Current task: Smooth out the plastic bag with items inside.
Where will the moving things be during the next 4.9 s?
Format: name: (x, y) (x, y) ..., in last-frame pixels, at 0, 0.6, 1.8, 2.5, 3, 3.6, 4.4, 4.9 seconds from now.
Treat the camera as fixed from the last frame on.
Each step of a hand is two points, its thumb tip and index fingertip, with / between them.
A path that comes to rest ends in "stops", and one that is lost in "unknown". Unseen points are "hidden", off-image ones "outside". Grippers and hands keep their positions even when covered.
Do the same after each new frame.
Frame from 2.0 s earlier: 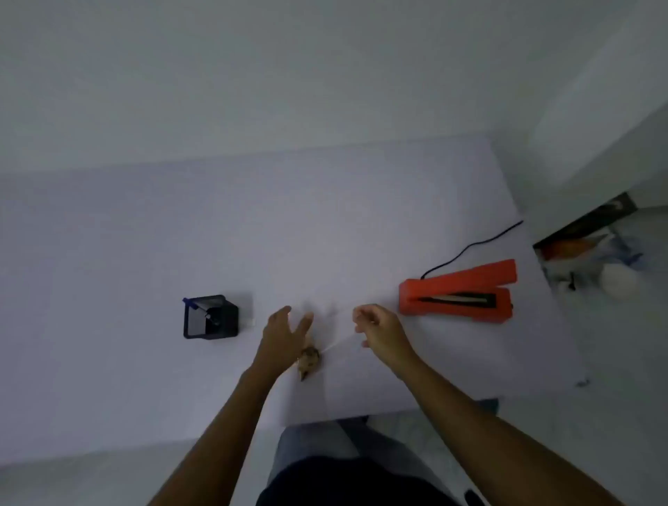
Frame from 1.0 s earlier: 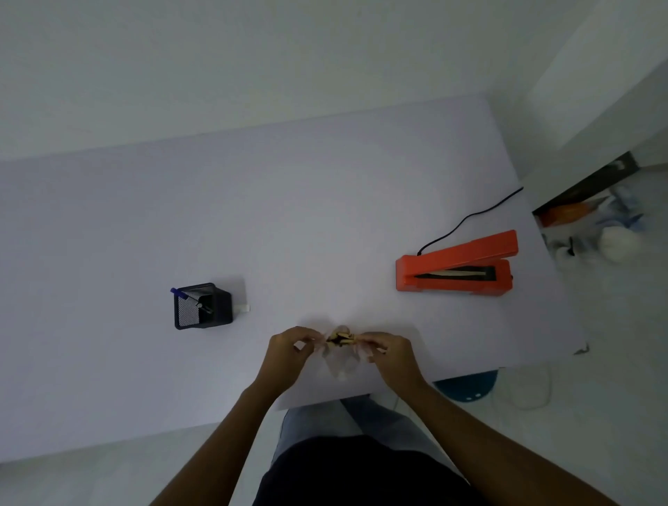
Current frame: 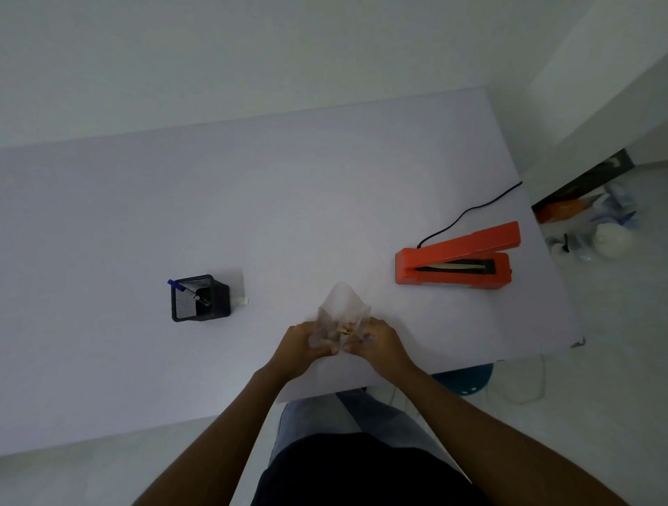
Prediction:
left hand: (337, 346)/(334, 330) (331, 330)/(337, 323) (315, 328)/(315, 333) (315, 332)/(306, 344) (315, 334)/(321, 334) (354, 355)/(338, 342) (369, 369)/(351, 336) (368, 372)/(350, 338)
right hand: (345, 344)/(351, 339) (349, 333)/(346, 324) (357, 334)/(355, 334) (351, 338)/(358, 344) (355, 339)/(354, 340) (351, 337)/(351, 333) (345, 269)/(336, 279) (331, 267)/(319, 277)

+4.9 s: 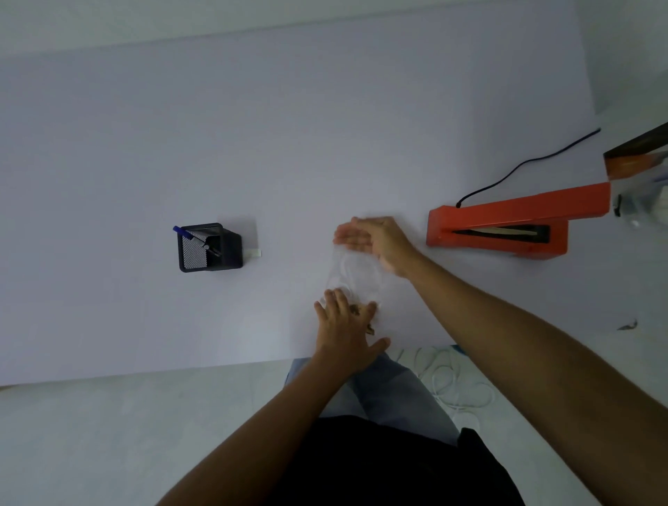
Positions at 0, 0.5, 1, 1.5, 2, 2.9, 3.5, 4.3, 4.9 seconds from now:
clear plastic bag with dried slices: (356, 282) (357, 289) (358, 280) (356, 283) (357, 285) (355, 282) (360, 283) (357, 275) (401, 267)
left hand: (387, 337)/(370, 299) (390, 334)/(371, 296) (388, 339)/(369, 301) (387, 338)/(367, 298) (389, 338)/(371, 298) (387, 340)/(369, 297) (389, 344)/(373, 302) (379, 331)/(360, 302) (388, 254)/(392, 267)
right hand: (354, 221)/(340, 231) (342, 256)/(325, 272) (357, 197)/(341, 213) (364, 264)/(347, 279) (358, 252)/(344, 271) (376, 269)/(359, 283) (399, 243)/(392, 237) (366, 270)/(367, 264) (418, 265)/(417, 263)

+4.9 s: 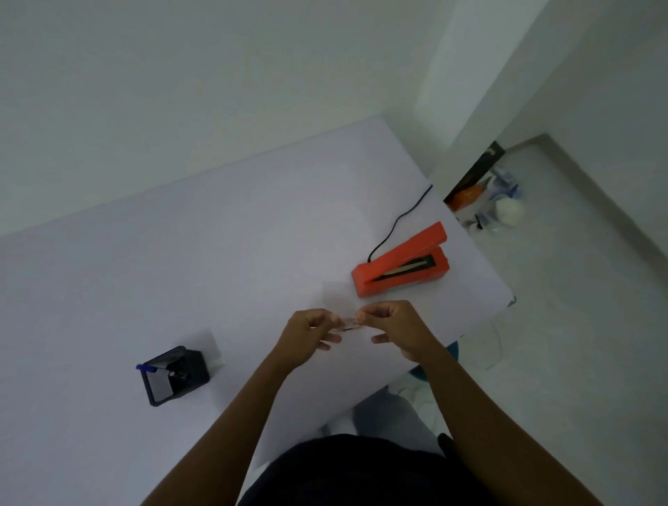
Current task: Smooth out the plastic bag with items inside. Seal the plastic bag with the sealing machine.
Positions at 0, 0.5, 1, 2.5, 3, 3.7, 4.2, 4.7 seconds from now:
clear plastic bag with dried slices: (348, 321) (424, 291) (422, 286) (410, 289) stops
left hand: (335, 315)/(341, 324) (420, 292)/(424, 297) (413, 299)/(422, 301) (389, 279)/(396, 284) (394, 276)/(398, 284) (399, 276)/(399, 285) (395, 276)/(394, 285) (393, 278)/(395, 281)
right hand: (359, 315)/(357, 314) (438, 294)/(433, 291) (441, 286)/(435, 292) (418, 271)/(414, 274) (423, 272)/(422, 275) (428, 271)/(427, 279) stops

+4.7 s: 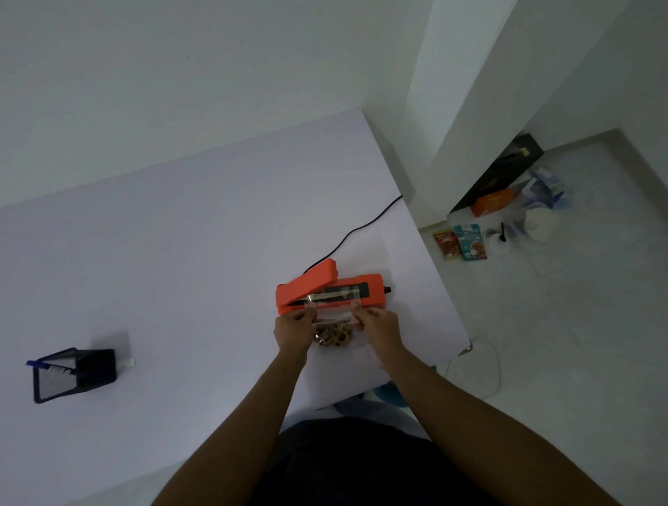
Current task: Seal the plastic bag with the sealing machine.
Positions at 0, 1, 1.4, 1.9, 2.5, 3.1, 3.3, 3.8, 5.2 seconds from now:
right hand: (354, 306)/(352, 315) (355, 304)/(354, 313) (355, 304)/(353, 314) (355, 302)/(353, 314) (375, 293)/(372, 321) (333, 262)/(339, 266) (358, 263)/(360, 271) (375, 275)/(377, 288) (373, 280)/(379, 290)

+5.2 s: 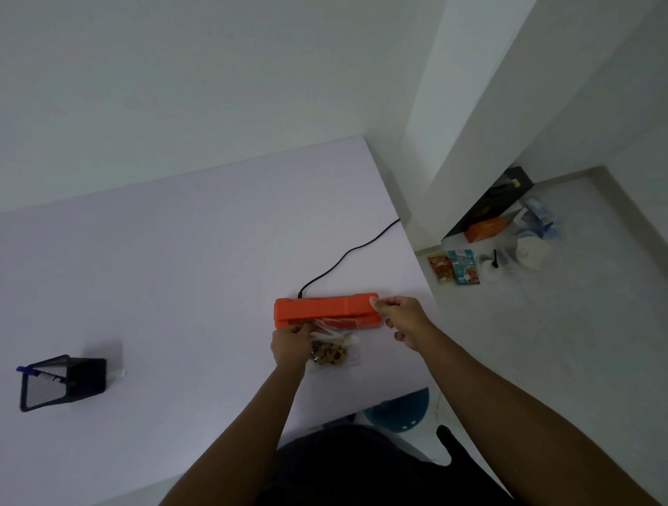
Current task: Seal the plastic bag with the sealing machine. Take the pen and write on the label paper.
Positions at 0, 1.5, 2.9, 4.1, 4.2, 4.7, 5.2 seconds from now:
clear plastic bag with dried slices: (332, 343) (330, 338) (340, 317) (208, 332) (208, 340) (213, 358) (224, 353)
left hand: (307, 325)/(311, 337) (308, 322)/(311, 328) (311, 309)/(321, 313) (164, 371)/(162, 347) (167, 370)/(166, 347) (184, 393)/(178, 366) (14, 403)/(18, 400)
right hand: (370, 298)/(375, 308) (352, 289)/(337, 285) (371, 334)/(367, 309) (210, 345)/(208, 352) (208, 344)/(209, 346) (209, 374)/(231, 347) (66, 380)/(59, 378)

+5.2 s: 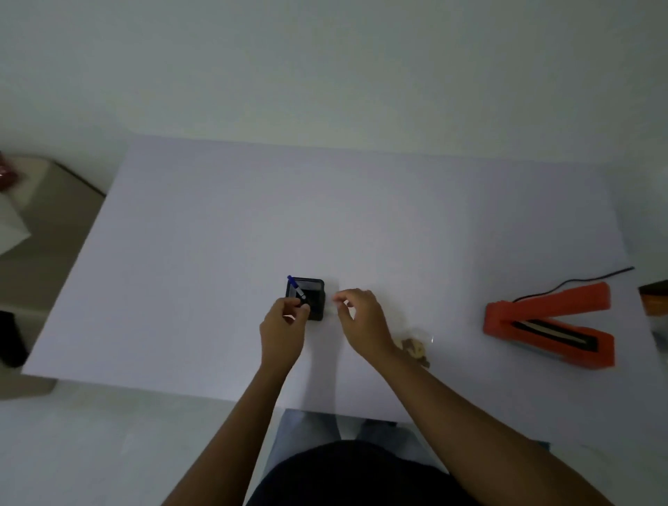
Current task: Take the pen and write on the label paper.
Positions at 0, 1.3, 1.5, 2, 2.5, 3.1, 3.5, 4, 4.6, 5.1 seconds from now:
blue marker pen: (296, 287) (317, 274) (333, 281) (332, 276) (374, 278) (332, 303) (343, 304) (363, 312) (355, 308) (344, 314)
small blue pen cap: hidden (339, 261) (303, 265) (293, 271) (282, 278) (276, 297) (274, 305) stops
black mesh pen holder: (306, 298) (278, 265) stops
left hand: (303, 305)/(300, 303) (260, 268)/(256, 281) (262, 261)/(255, 267) (298, 282)/(288, 297) (288, 271)/(268, 287) (277, 302)/(274, 314) (276, 306)/(275, 308) (318, 312)/(319, 301) (327, 312)/(327, 310) (325, 330)/(324, 328)
right hand: (341, 302)/(333, 298) (312, 280)/(322, 264) (318, 264)/(313, 273) (321, 260)/(309, 278) (363, 268)/(364, 274) (323, 290)/(318, 306) (334, 291)/(328, 305) (360, 296)/(342, 306) (346, 294)/(341, 300) (337, 303)/(333, 302)

